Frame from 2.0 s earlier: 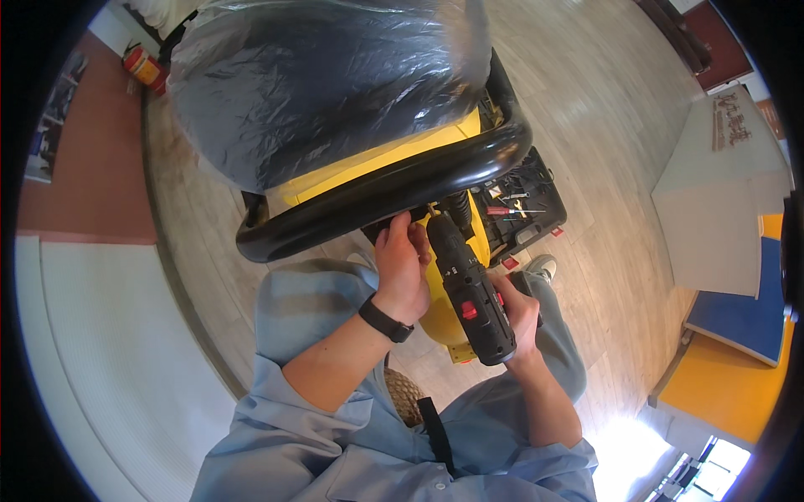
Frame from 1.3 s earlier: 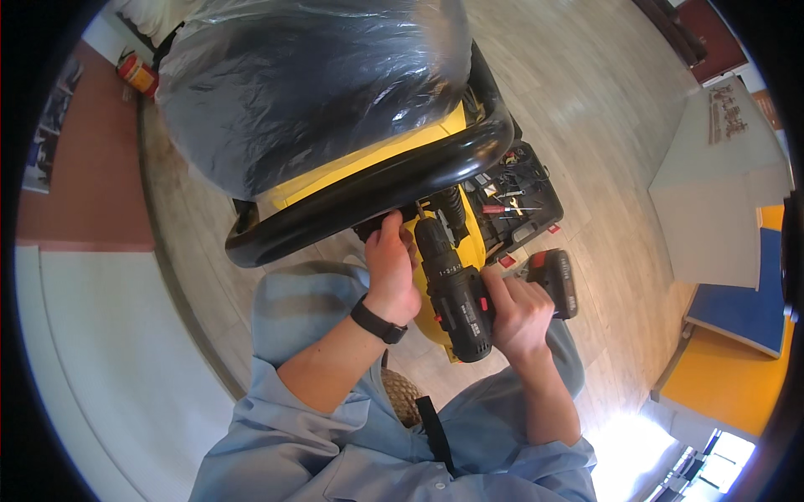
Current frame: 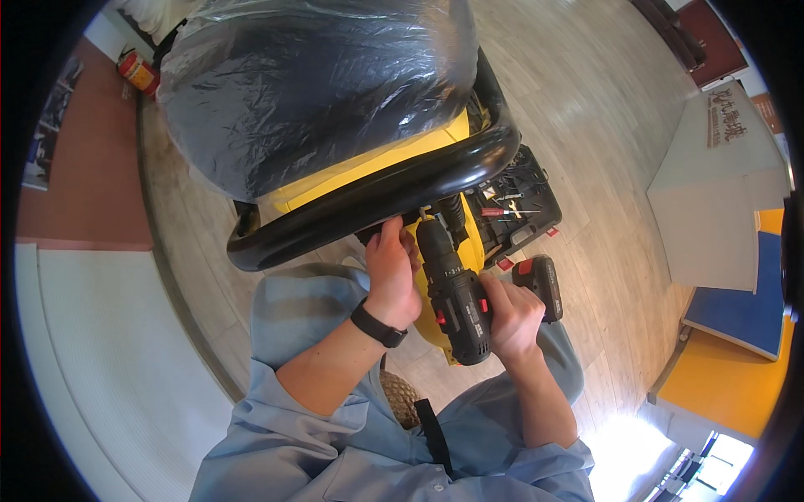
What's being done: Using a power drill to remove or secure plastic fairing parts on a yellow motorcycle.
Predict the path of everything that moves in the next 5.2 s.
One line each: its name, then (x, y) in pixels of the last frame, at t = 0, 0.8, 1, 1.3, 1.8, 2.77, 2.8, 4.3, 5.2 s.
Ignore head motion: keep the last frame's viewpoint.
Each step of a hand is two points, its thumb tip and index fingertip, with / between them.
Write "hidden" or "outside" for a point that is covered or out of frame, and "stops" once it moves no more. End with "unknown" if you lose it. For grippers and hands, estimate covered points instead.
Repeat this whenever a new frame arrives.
black and red cordless drill: (462, 299) (463, 300) (464, 300) (464, 300) (468, 301) (453, 312) (452, 314) (440, 308) (473, 303)
left hand: (393, 207)/(398, 233) (394, 208)/(397, 237) (394, 209)/(397, 237) (394, 209)/(397, 236) (395, 212)/(397, 234) (349, 232)/(403, 228) (348, 231)/(403, 228) (344, 225)/(400, 219) (384, 226)/(399, 232)

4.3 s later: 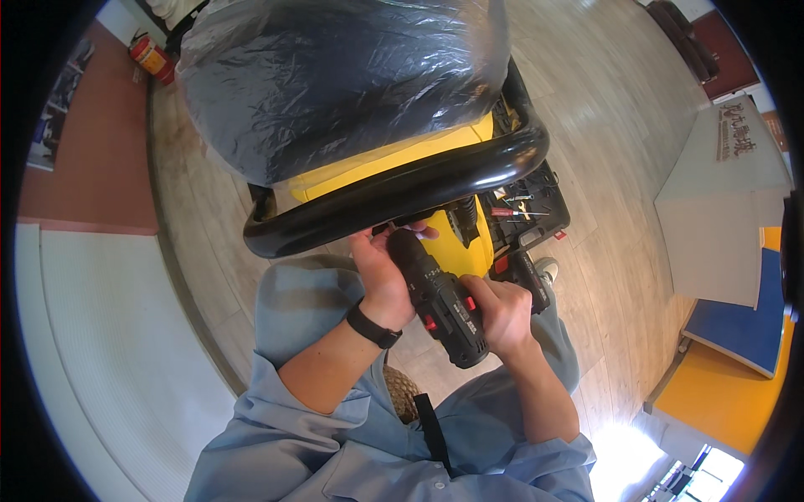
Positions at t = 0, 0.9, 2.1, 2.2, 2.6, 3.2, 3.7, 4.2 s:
black and red cordless drill: (447, 304) (480, 301) (473, 296) stops
left hand: (356, 217)/(412, 213) (396, 219)/(410, 226) (395, 213)/(408, 220) stops
right hand: (465, 304)/(466, 284) (492, 304)/(494, 280) (483, 299)/(489, 275) stops

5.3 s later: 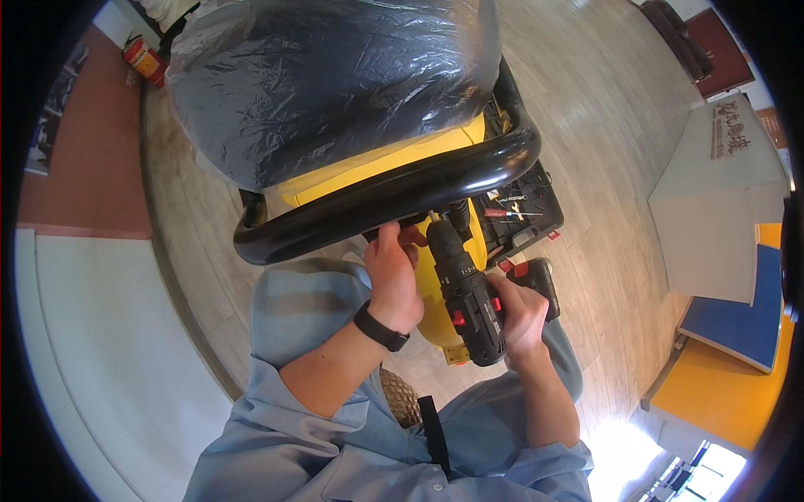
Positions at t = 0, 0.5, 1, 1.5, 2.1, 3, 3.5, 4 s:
black and red cordless drill: (471, 300) (473, 299) (473, 299) (476, 300) (469, 306) (451, 308) (444, 310) (431, 311)
left hand: (393, 219)/(409, 225) (392, 220)/(409, 226) (394, 219)/(410, 225) (393, 219)/(411, 227) (393, 220)/(412, 227) (363, 227)/(403, 224) (354, 228)/(400, 225) (358, 219)/(398, 224)
right hand: (486, 299)/(490, 281) (486, 299)/(491, 281) (486, 298)/(491, 280) (488, 299)/(493, 280) (483, 304)/(487, 283) (470, 306)/(463, 282) (461, 310)/(460, 287) (449, 313)/(447, 288)

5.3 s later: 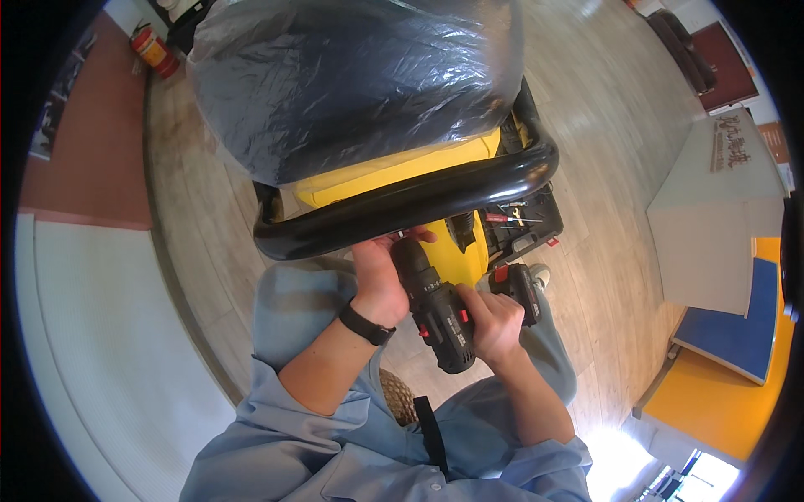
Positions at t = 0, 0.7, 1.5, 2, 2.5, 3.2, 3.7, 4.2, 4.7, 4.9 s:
black and red cordless drill: (442, 311) (441, 311) (440, 313) (440, 313) (442, 313) (444, 313) (447, 313) (487, 334) (566, 268) (557, 266)
flat black mounting bracket: hidden hidden hidden hidden hidden hidden (420, 228) (423, 234) (466, 262) (475, 276)
left hand: (367, 216)/(413, 217) (371, 213)/(412, 218) (375, 209)/(416, 217) (376, 211)/(412, 221) (383, 214)/(415, 220) (385, 217)/(418, 221) (394, 224)/(419, 229) (404, 234)/(433, 245) (439, 262)/(457, 286) (447, 272)/(463, 298)
right hand: (462, 312)/(460, 288) (458, 312)/(457, 288) (455, 312)/(456, 291) (455, 312)/(455, 291) (456, 314)/(459, 293) (458, 315)/(460, 291) (463, 312)/(461, 289) (490, 326)/(498, 305) (532, 272)/(546, 253) (527, 273)/(539, 250)

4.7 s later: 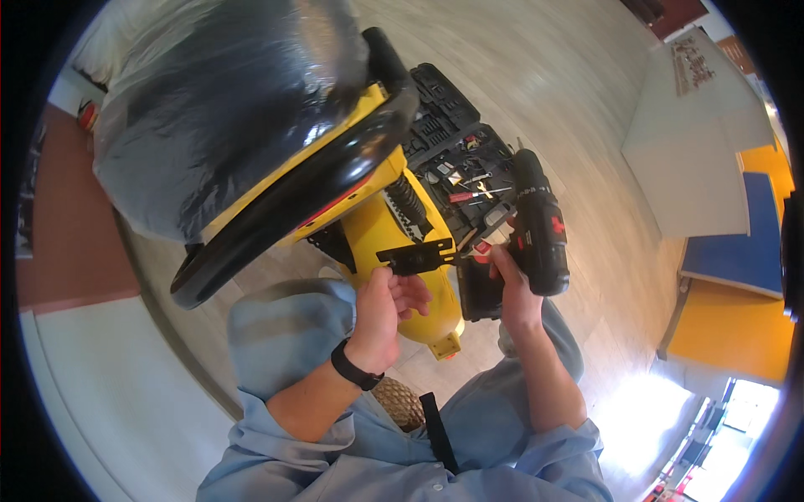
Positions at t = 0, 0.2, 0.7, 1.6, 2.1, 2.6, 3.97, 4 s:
black and red cordless drill: (530, 236) (519, 236) (495, 242) (500, 241) (494, 244) (478, 250) (471, 258) (471, 258)
flat black mounting bracket: (418, 256) (433, 267) (433, 268) (438, 274) (441, 283) (439, 291) (443, 300) (443, 300)
left hand: (390, 263)/(415, 281) (402, 270)/(426, 292) (398, 272)/(426, 294) (406, 268)/(416, 252) (422, 278)/(433, 266) (432, 304)/(442, 293) (437, 296)/(446, 284) (437, 295)/(446, 284)
right hand: (492, 249)/(506, 225) (486, 251)/(496, 224) (459, 265)/(471, 233) (463, 267)/(472, 233) (464, 273)/(470, 238) (449, 282)/(453, 252) (446, 273)/(442, 251) (446, 273)/(442, 251)

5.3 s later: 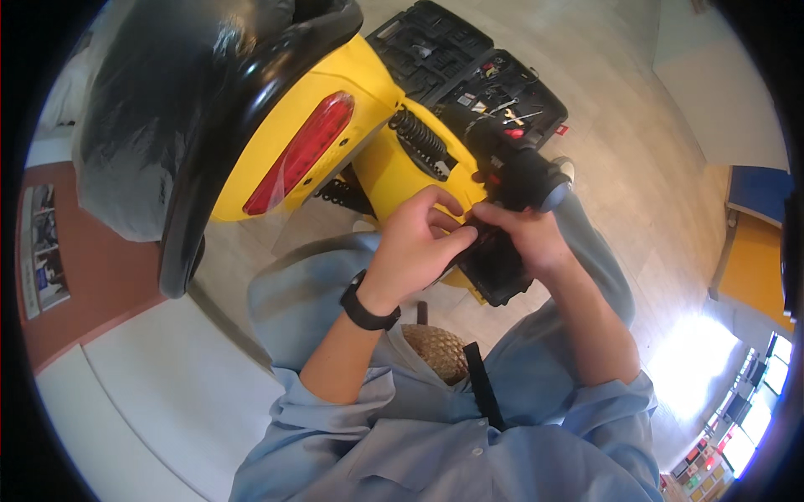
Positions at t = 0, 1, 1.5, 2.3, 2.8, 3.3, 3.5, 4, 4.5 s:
black and red cordless drill: (511, 188) (572, 175) (633, 167) (662, 214) (654, 209) (647, 199) (650, 196) (610, 169) (607, 169)
flat black mounting bracket: (462, 241) (472, 237) (561, 181) (448, 65) stops
left hand: (472, 233)/(459, 214) (473, 226)/(477, 214) (474, 166)/(471, 162) (421, 72)/(420, 79) (427, 78)/(432, 83) (476, 58)/(476, 61) (567, 58)/(568, 63) (408, 171)/(413, 180) (436, 206)/(440, 215)
right hand: (475, 208)/(478, 179) (568, 146)/(552, 151) (629, 144)/(620, 145) (662, 227)/(632, 223) (657, 233)/(628, 224) (643, 196)/(620, 181) (651, 177)/(633, 165) (609, 152)/(597, 148) (610, 141)/(598, 147)

